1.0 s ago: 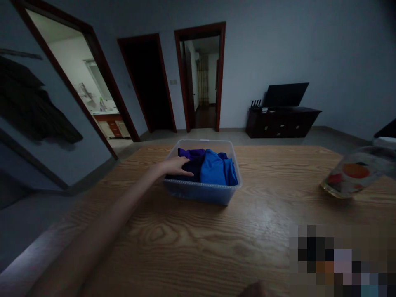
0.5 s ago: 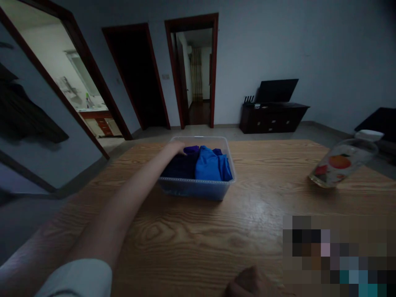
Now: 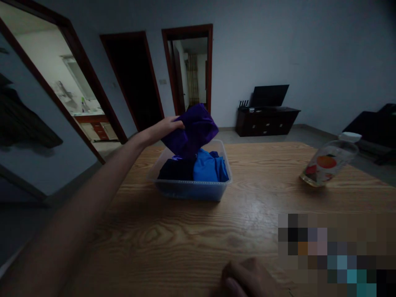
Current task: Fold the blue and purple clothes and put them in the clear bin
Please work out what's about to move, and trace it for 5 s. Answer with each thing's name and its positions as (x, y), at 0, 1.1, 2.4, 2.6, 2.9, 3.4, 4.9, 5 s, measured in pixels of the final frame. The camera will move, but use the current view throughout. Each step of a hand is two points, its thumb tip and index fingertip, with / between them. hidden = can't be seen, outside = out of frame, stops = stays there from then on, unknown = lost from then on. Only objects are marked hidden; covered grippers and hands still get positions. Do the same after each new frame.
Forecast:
purple garment: (192, 131) (217, 275) (209, 274) (209, 275) (211, 274) (210, 273) (213, 264) (213, 265)
left hand: (183, 128)/(186, 128) outside/(219, 249) (185, 230)/(184, 239) (177, 227)/(176, 247) (182, 234)/(181, 249) (189, 245)/(191, 251) (197, 247)/(194, 246) (196, 249)/(194, 244)
right hand: (225, 282)/(223, 284) outside/(220, 272) outside/(222, 289) outside/(226, 293) outside (236, 296)/(227, 281) (231, 259)/(223, 240) (232, 258)/(223, 240)

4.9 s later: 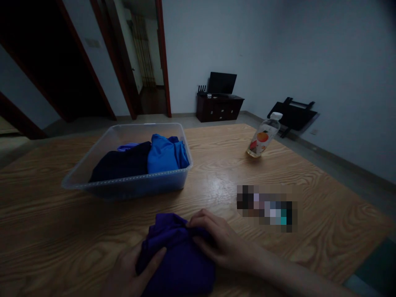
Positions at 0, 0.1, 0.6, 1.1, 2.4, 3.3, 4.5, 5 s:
purple garment: (178, 257) (178, 258) (176, 254) (173, 254) (183, 259) (159, 283) (154, 264) (154, 266)
left hand: (160, 245)/(159, 242) (160, 247)/(158, 241) (157, 237)/(153, 230) (152, 229)/(148, 224) (167, 265)/(177, 233) (143, 288)/(136, 248) outside/(184, 283) outside/(181, 281)
right hand: (196, 243)/(187, 229) (198, 241)/(187, 229) (196, 232)/(189, 229) (197, 245)/(198, 250) (202, 221)/(190, 224) (178, 259)/(162, 234) unknown

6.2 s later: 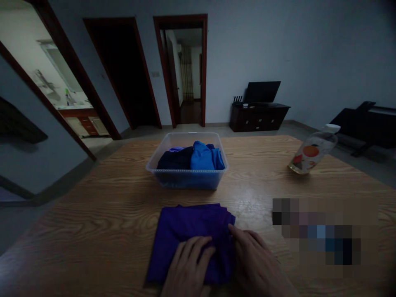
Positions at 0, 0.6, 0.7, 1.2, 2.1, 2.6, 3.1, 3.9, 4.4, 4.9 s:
purple garment: (193, 238) (201, 242) (201, 245) (197, 244) (194, 226) (211, 217) (207, 210) (206, 220) (208, 223) (214, 241)
left hand: (211, 273)/(216, 250) (183, 232)/(183, 207) (188, 227)/(187, 206) (198, 218)/(200, 203) (185, 194)/(186, 189) (201, 215)/(187, 187) (185, 215)/(189, 206) (199, 211)/(194, 200) (198, 206)/(197, 203) (205, 235)/(205, 235)
right hand: (241, 254)/(226, 229) (245, 242)/(229, 236) (235, 248)/(218, 235) (208, 251)/(201, 215) (224, 220)/(219, 199) (228, 211)/(223, 197) (228, 216)/(225, 205) (221, 216)/(217, 198) (222, 211)/(218, 200) (222, 222)/(216, 208)

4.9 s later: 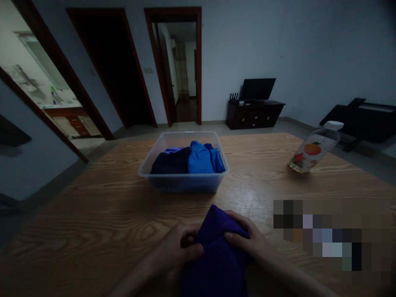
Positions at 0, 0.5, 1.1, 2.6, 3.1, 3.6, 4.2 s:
purple garment: (216, 254) (212, 236) (213, 239) (178, 145) stops
left hand: (206, 250)/(206, 246) (199, 222)/(204, 215) (210, 238)/(204, 216) (187, 143)/(182, 140) unknown
right hand: (224, 233)/(216, 214) (236, 222)/(215, 204) (222, 226)/(219, 202) (226, 225)/(211, 223) (224, 227)/(211, 226) (223, 228)/(212, 227) (221, 230)/(211, 228)

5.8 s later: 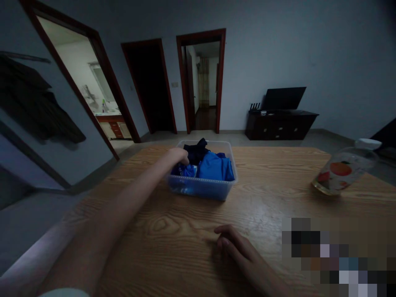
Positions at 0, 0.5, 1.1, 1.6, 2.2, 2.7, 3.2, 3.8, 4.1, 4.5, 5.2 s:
royal blue shirt with white logo: (186, 171) (186, 153) (168, 236) (172, 243) (200, 270) (198, 268) (197, 258) (199, 257) (199, 257) (199, 257) (198, 253)
left hand: (194, 161)/(192, 158) (185, 134)/(182, 143) (148, 222)/(156, 216) (167, 239)/(173, 225) (142, 242)/(149, 230) (156, 248)/(158, 230) (133, 237)/(134, 232) (176, 259)/(180, 228) (172, 264)/(174, 229) (173, 266)/(175, 232) (159, 241)/(159, 234)
right hand: (224, 237)/(215, 234) (227, 229)/(217, 224) (212, 257)/(204, 229) (193, 226)/(186, 219) (259, 263)/(254, 245) (258, 261)/(253, 245) (268, 264)/(264, 261) (226, 289)/(219, 245) (232, 287)/(226, 243) (229, 275)/(222, 238) (238, 251)/(238, 251)

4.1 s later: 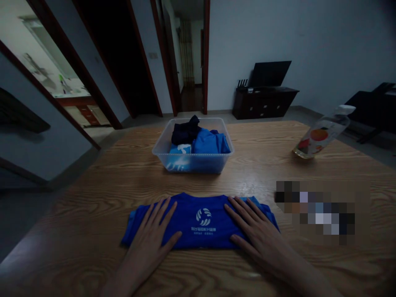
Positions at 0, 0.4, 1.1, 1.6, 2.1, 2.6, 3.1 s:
royal blue shirt with white logo: (202, 221) (202, 221) (202, 218) (198, 234) stops
left hand: (178, 231)/(176, 203) (179, 232)/(177, 205) (163, 215)/(162, 209) (153, 246)/(160, 237) (149, 260)/(148, 246) (144, 245)/(146, 235) (196, 255)/(197, 224)
right hand: (232, 237)/(226, 206) (230, 229)/(222, 203) (236, 210)/(236, 210) (261, 240)/(240, 229) (259, 246)/(248, 234) (249, 222)/(246, 213) (250, 250)/(238, 223)

